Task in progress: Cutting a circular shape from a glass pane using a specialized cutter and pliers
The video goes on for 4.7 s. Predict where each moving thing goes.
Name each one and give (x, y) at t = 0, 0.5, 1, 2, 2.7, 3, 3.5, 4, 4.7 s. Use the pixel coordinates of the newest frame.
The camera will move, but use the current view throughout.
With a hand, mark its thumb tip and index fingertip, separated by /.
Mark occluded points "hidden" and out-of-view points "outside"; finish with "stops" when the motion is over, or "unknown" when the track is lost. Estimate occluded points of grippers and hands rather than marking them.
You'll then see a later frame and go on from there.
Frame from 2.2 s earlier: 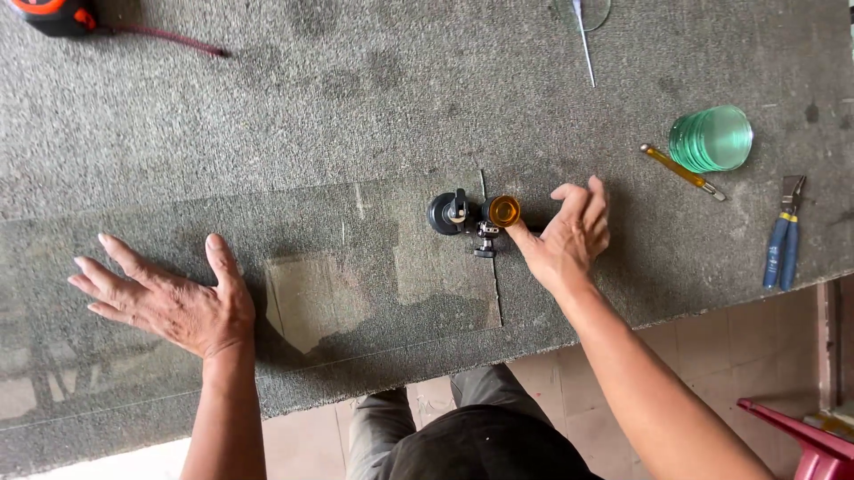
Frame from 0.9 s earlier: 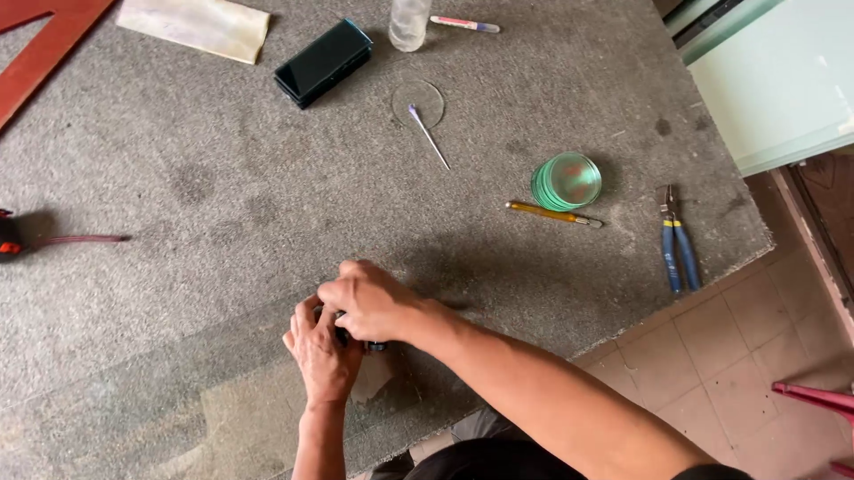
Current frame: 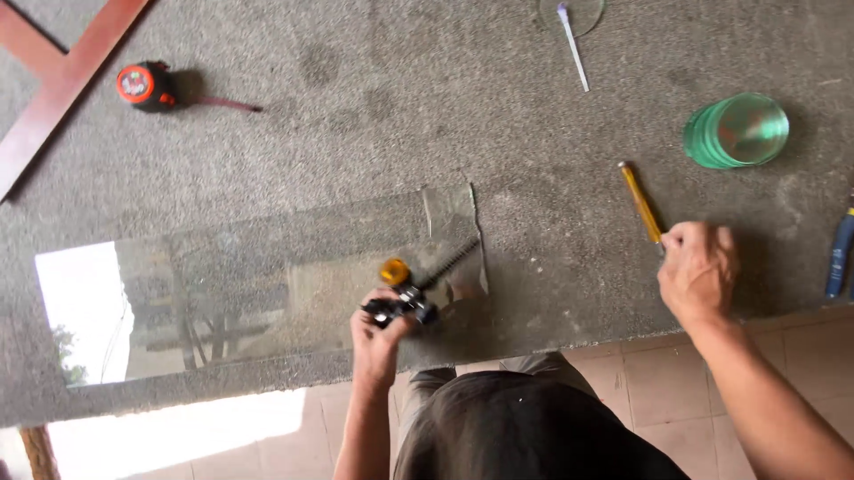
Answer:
black circle glass cutter with suction cup and orange knob: (408, 296) (316, 276) (319, 275) (477, 307) (480, 299) (481, 300) (478, 296) (477, 300) (481, 293)
yellow pen-style glass cutter: (643, 209) (540, 234) (496, 232) (600, 191) stops
left hand: (411, 320)/(398, 304) (337, 292)/(332, 284) (340, 289)/(339, 280) (462, 331)/(463, 300) (457, 317)/(451, 272) (470, 311)/(443, 274) (468, 315)/(434, 277) (467, 320)/(433, 275) (466, 309)/(447, 266)
right hand: (674, 238)/(672, 244) (552, 253)/(553, 247) (507, 248)/(509, 244) (536, 265)/(530, 271) (545, 288)/(542, 288) (543, 291)/(551, 285) (554, 282)/(553, 280) stops

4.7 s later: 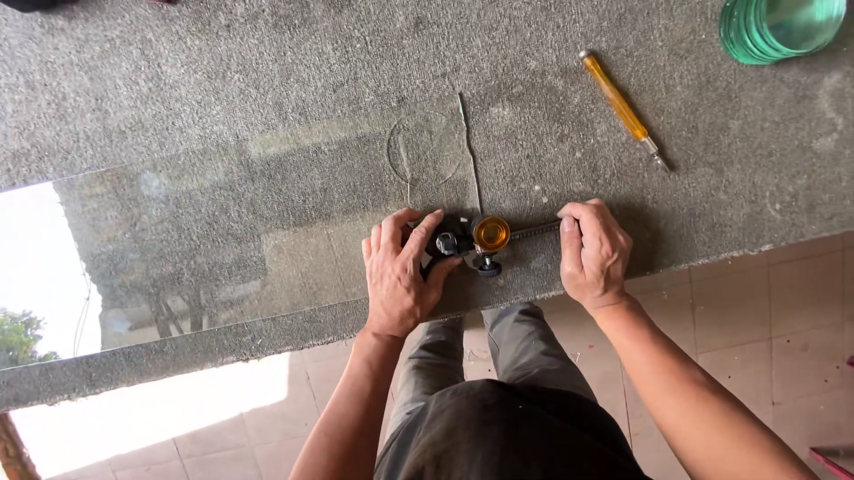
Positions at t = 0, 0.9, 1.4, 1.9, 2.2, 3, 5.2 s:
black circle glass cutter with suction cup and orange knob: (480, 241) (451, 239) (456, 238) (473, 238) stops
thin oil swab with purple tip: outside outside outside outside outside (474, 189) outside
left hand: (464, 261)/(438, 209) (450, 262)/(438, 216) (451, 258)/(432, 222) (281, 222)/(220, 215) (239, 204)/(181, 212) (246, 209)/(188, 216) outside
right hand: (572, 216)/(562, 216) (430, 261)/(449, 241) (420, 216)/(456, 234) (585, 23)/(587, 33) outside (522, 177)/(520, 194) outside

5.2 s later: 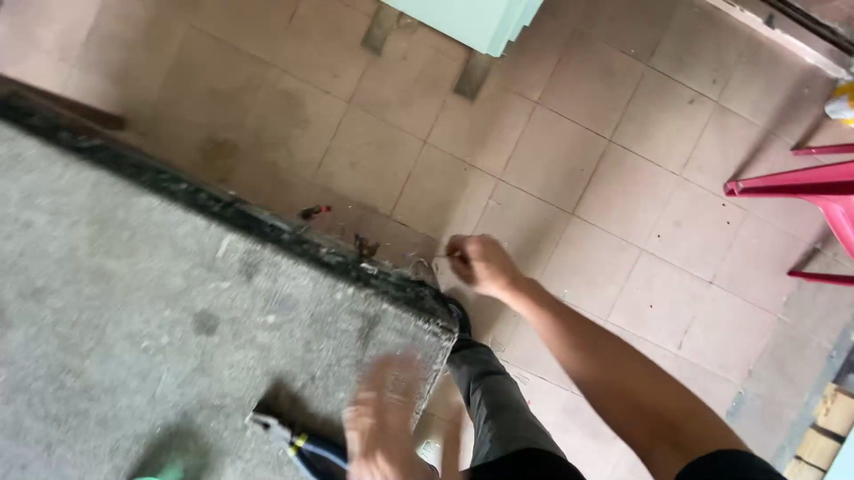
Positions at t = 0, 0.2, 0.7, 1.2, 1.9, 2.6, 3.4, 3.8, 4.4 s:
black circle glass cutter with suction cup and orange knob: (0, 0) (0, 0) (0, 0) (0, 0) (0, 0) (0, 0) outside outside outside
thin oil swab with purple tip: (442, 257) (423, 254) (496, 300) (597, 363) outside outside outside outside outside
left hand: (445, 390)/(376, 340) (437, 405)/(370, 341) (438, 391)/(380, 339) outside outside outside outside outside outside
right hand: (451, 253)/(447, 258) (439, 256)/(433, 260) (427, 260)/(436, 267) (616, 372)/(618, 379) outside outside outside outside outside

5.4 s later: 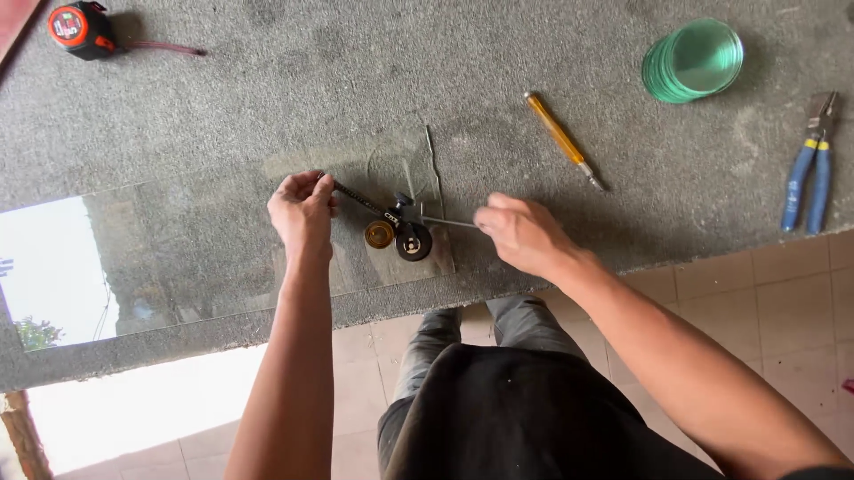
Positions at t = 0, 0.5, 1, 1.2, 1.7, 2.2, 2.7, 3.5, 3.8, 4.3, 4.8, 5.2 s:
black circle glass cutter with suction cup and orange knob: (395, 225) (404, 217) (405, 218) (405, 218) (409, 218) (426, 217) (462, 239) (387, 255) (359, 253) (376, 259) (429, 215) (409, 220)
thin oil swab with purple tip: (447, 221) (627, 119) outside outside stops
left hand: (329, 174)/(321, 174) (399, 143)/(389, 130) (401, 146)/(390, 130) (398, 146)/(388, 135) (295, 206)/(214, 194) (286, 210)/(218, 195) (285, 211)/(219, 195) (267, 217)/(207, 198) (253, 221)/(201, 205) (246, 226)/(192, 210) (256, 222)/(197, 208) (275, 223)/(210, 201)
right hand: (486, 227)/(487, 236) (615, 167)/(618, 166) (560, 18)/(563, 30) (540, 11)/(548, 6) (389, 161)/(400, 124) (402, 159)/(407, 118) (499, 223)/(509, 213) (347, 282)/(343, 322) (330, 301)/(339, 303) (352, 255)/(351, 211) (423, 184)/(454, 136) (425, 185)/(436, 154)

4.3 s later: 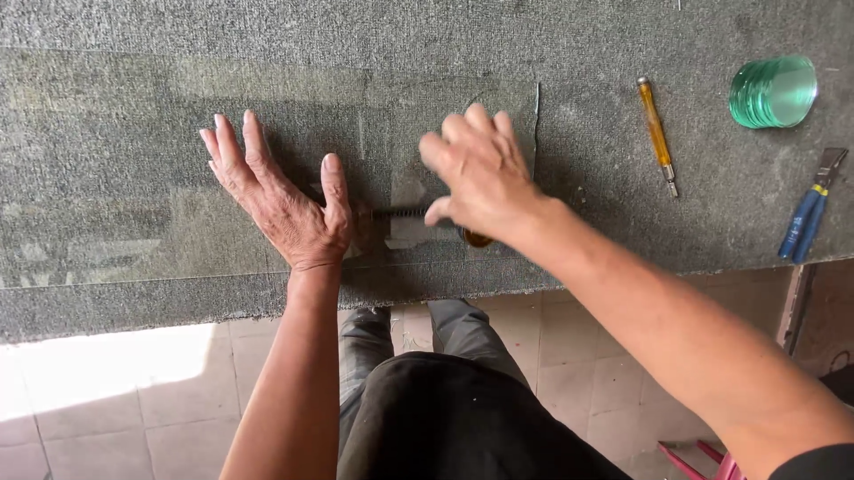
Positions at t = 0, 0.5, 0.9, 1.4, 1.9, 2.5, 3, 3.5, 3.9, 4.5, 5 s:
black circle glass cutter with suction cup and orange knob: (464, 229) (517, 188) (522, 191) (524, 190) (514, 198) (533, 212) outside outside stops
yellow pen-style glass cutter: (658, 137) (658, 137) (658, 137) (658, 137) (658, 137) (658, 137) (651, 141) (646, 143) (536, 254) (503, 253) (705, 222)
left hand: (331, 159)/(250, 118) (339, 155)/(252, 115) (364, 161)/(280, 111) (540, 218)/(502, 201) (513, 217)/(500, 213) (557, 236)/(516, 183) (409, 176)/(334, 139) (394, 149)/(321, 110) (387, 147)/(317, 111) stops
right hand: (428, 220)/(446, 167) (520, 151)/(574, 105) (558, 153)/(584, 121) (570, 149)/(546, 136) (547, 175)/(545, 161) (561, 210)/(575, 208) (598, 28)/(610, 34) (653, 172)/(677, 174) (567, 290)/(564, 278) (523, 294)/(525, 288) (679, 261)/(675, 248)

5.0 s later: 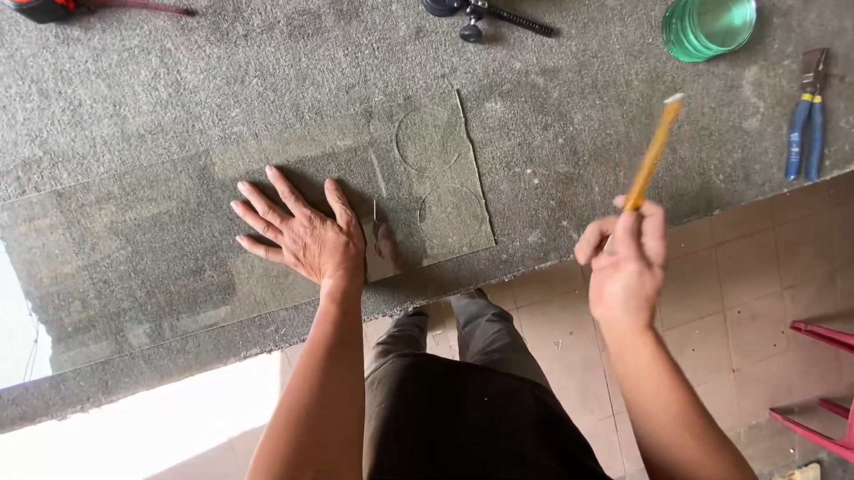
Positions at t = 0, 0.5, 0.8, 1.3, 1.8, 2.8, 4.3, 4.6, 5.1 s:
yellow pen-style glass cutter: (646, 171) (529, 176) (473, 143) (426, 124) (418, 123) (424, 156) (456, 246) (469, 271) (465, 287)
left hand: (331, 181)/(269, 168) (342, 190)/(277, 156) (337, 186)/(276, 154) stops
right hand: (623, 216)/(615, 204) (497, 162)/(477, 182) (440, 136)/(436, 131) (401, 116)/(400, 111) (400, 108)/(405, 112) (409, 138)/(414, 148) (439, 225)/(443, 240) (454, 254)/(460, 270) (446, 266)/(454, 281)

